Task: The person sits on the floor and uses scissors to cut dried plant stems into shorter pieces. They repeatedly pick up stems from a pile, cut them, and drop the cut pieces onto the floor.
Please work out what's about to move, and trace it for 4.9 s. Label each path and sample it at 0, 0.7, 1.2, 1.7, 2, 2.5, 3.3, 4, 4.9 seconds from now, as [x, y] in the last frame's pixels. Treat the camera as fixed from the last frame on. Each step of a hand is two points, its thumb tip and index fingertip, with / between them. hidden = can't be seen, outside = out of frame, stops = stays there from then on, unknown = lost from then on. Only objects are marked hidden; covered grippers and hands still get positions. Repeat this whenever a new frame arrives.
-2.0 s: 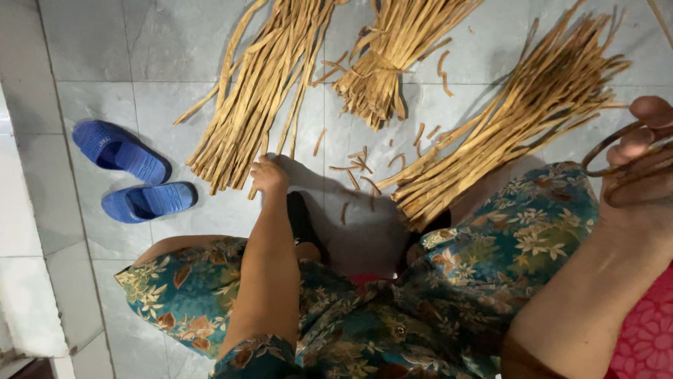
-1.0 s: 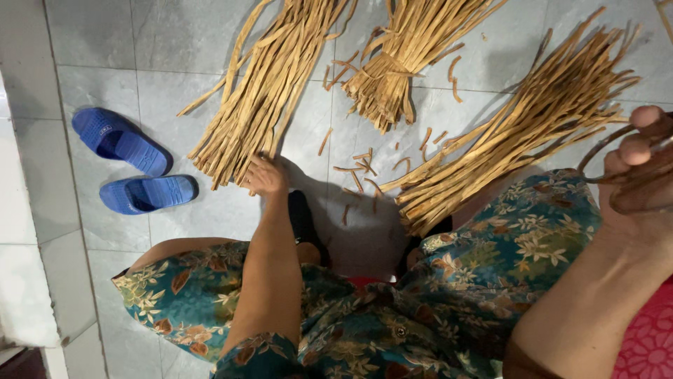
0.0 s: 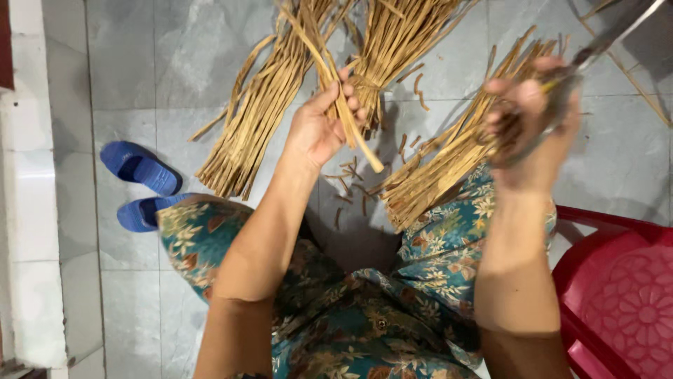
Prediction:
large metal scissors: [563, 82] [430, 115] [423, 107] [422, 114] [385, 158] [347, 200] [440, 131] [442, 131] [418, 137]
small bunch of dried stems: [326, 74] [363, 79] [361, 82] [386, 64] [317, 72] [288, 84] [300, 61] [336, 103] [352, 126]
left hand: [331, 84]/[344, 75] [385, 109]/[398, 98] [389, 125]/[398, 113] [398, 173]/[396, 163] [360, 96]/[363, 78] outside [314, 66]/[324, 72] [345, 108]/[351, 116] [365, 129]/[353, 133]
right hand: [526, 80]/[541, 66] [395, 120]/[423, 94] [386, 124]/[405, 98] [388, 132]/[406, 111] [364, 164]/[375, 142] [352, 208]/[347, 197] [416, 151]/[423, 118] [418, 157]/[428, 128] [396, 167]/[406, 133]

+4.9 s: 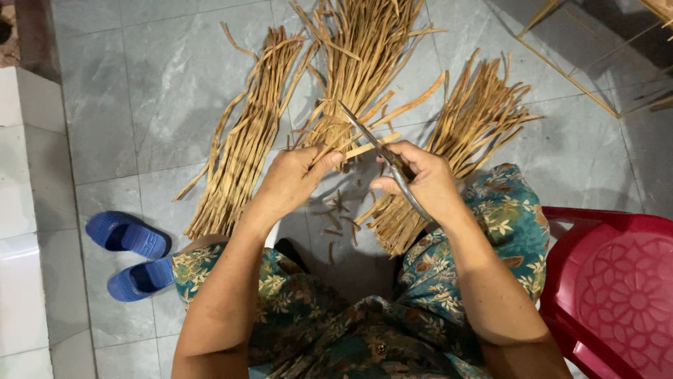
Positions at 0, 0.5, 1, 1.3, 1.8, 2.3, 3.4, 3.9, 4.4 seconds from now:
large metal scissors: [387, 158] [435, 142] [406, 144] [420, 136] [349, 190] [408, 147] [641, 141] [563, 150] [533, 144]
small bunch of dried stems: [326, 156] [318, 145] [320, 158] [309, 137] [321, 134] [392, 128] [442, 168] hidden hidden
left hand: [338, 157]/[329, 162] [317, 148]/[317, 168] [326, 160]/[317, 177] [320, 149]/[319, 153] [321, 125]/[343, 146] [382, 178]/[370, 122] [417, 213]/[409, 192] [350, 186]/[345, 178] [257, 207]/[248, 202]
right hand: [372, 187]/[377, 156] [403, 155]/[415, 129] [387, 169]/[393, 144] [387, 159]/[398, 135] [328, 205]/[334, 168] [375, 160]/[379, 143] [631, 132]/[630, 130] [591, 133]/[576, 132] [541, 125]/[540, 128]

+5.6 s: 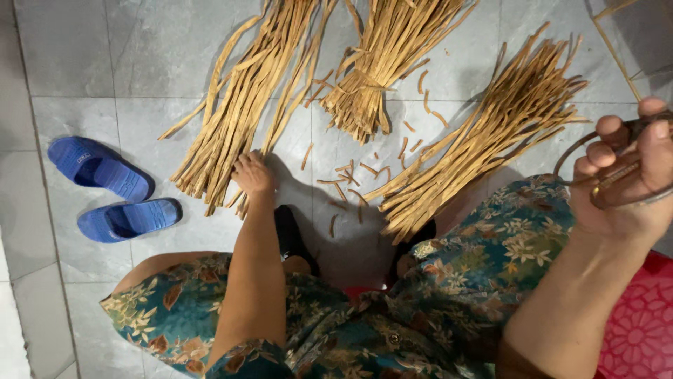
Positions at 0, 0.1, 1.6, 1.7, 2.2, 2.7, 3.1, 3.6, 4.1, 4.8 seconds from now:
large metal scissors: [634, 156] [637, 157] [557, 164] [502, 177] [485, 194] [496, 206] [615, 201] [520, 218] [478, 194] [478, 179]
small bunch of dried stems: [276, 116] [279, 116] [280, 98] [285, 102] [338, 114] [341, 120] [361, 134] [311, 121] [311, 137] [313, 135]
left hand: [259, 155]/[252, 152] [262, 150]/[255, 150] [259, 67]/[276, 54] [259, 66]/[274, 42] [321, 78]/[321, 37] [312, 75]/[306, 39] [384, 130]/[396, 120] [307, 115]/[323, 93] [312, 134]/[318, 105] [311, 140]/[309, 102]
right hand: [657, 143]/[643, 135] [656, 143]/[641, 136] [497, 178]/[519, 148] [450, 197]/[468, 168] [434, 208]/[448, 192] [414, 232]/[475, 191] [514, 196]/[563, 177] [467, 238]/[491, 187] [437, 221]/[467, 176] [437, 210]/[472, 169]

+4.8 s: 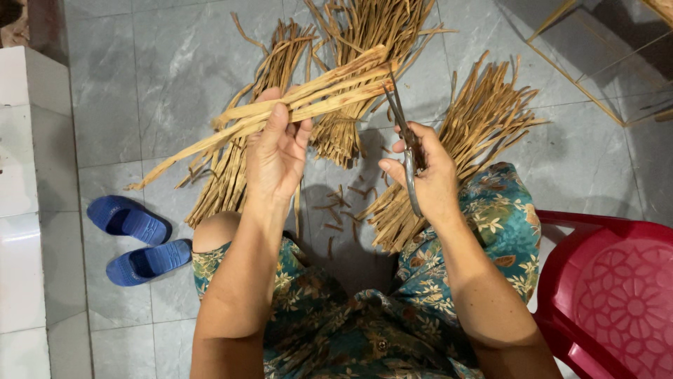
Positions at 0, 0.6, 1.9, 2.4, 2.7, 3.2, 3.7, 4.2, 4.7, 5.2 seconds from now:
large metal scissors: [405, 137] [407, 138] [410, 145] [410, 140] [418, 134] [401, 143] [432, 131] [375, 149] [345, 202] [382, 188]
small bunch of dried stems: [279, 111] [298, 115] [276, 117] [302, 125] [290, 125] [291, 124] [277, 126] [261, 109] [244, 105] [239, 81]
left hand: [276, 110]/[275, 91] [303, 117]/[301, 101] [284, 111]/[285, 97] [312, 120]/[315, 110] [302, 117]/[307, 106] [305, 115]/[309, 106] [308, 119]/[310, 109] [345, 133]/[347, 131] [210, 52]/[226, 50] [240, 57]/[257, 54]
right hand: [382, 166]/[399, 131] [378, 168]/[400, 124] [388, 165]/[397, 141] [385, 157]/[395, 139] [396, 153]/[401, 143] [376, 158]/[386, 136] [403, 139]/[415, 118] [365, 170]/[385, 141] [348, 212]/[349, 201] [373, 205]/[371, 180]

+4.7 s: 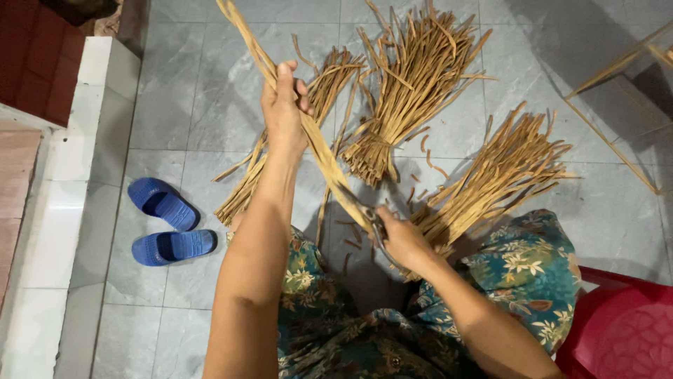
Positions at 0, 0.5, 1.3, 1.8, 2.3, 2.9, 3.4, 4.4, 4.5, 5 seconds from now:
large metal scissors: [373, 221] [412, 214] [451, 168] [498, 158] [484, 159] [479, 162] [486, 155] [502, 169] [544, 175] outside
small bunch of dried stems: [300, 116] [305, 94] [369, 146] [357, 131] [361, 148] [355, 149] [351, 163] [459, 176] [477, 187] [488, 201]
left hand: [283, 67]/[296, 67] [311, 74]/[324, 74] [373, 155]/[367, 147] [354, 143]/[355, 151] [351, 160]/[361, 166] [346, 161]/[355, 167] [341, 170]/[349, 177] [442, 226]/[442, 182] [450, 234]/[452, 211] [452, 244]/[446, 227]
right hand: [375, 231]/[376, 220] [401, 228]/[402, 204] [431, 195]/[457, 161] [470, 177]/[469, 164] [460, 179]/[470, 153] [454, 183]/[464, 157] [463, 172]/[467, 155] [459, 169]/[474, 153] [500, 163]/[517, 153] outside

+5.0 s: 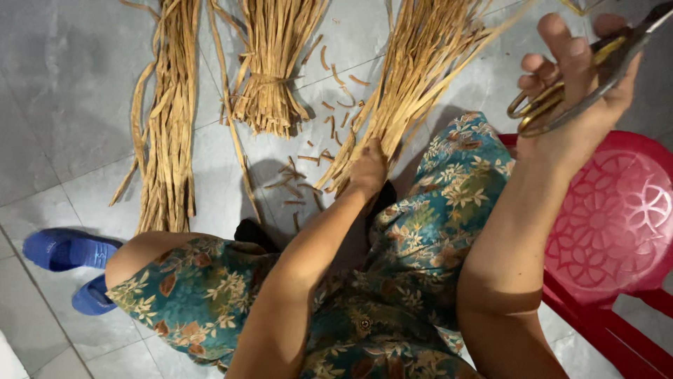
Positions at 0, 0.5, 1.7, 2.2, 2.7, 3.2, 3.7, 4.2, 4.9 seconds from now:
large metal scissors: [610, 63] [536, 88] [431, 47] [433, 49] [422, 38] [436, 27] [325, 111] [302, 125] [302, 131]
small bunch of dried stems: hidden hidden [204, 144] [194, 153] [205, 140] [189, 134] [155, 129] [203, 112] [224, 108]
left hand: [389, 157]/[377, 140] [374, 164]/[361, 140] [207, 189]/[197, 189] [190, 196]/[181, 197] [212, 189]/[206, 194] [206, 168]/[202, 177] [138, 117]/[158, 89] [230, 119]/[250, 94] [221, 112]/[245, 75]
right hand: [623, 51]/[603, 32] [539, 55]/[537, 46] [415, 44]/[421, 29] [416, 43]/[422, 27] [392, 37]/[402, 21] [397, 47]/[411, 29] [294, 135]/[299, 109] [284, 165]/[292, 136] [283, 169]/[291, 141]

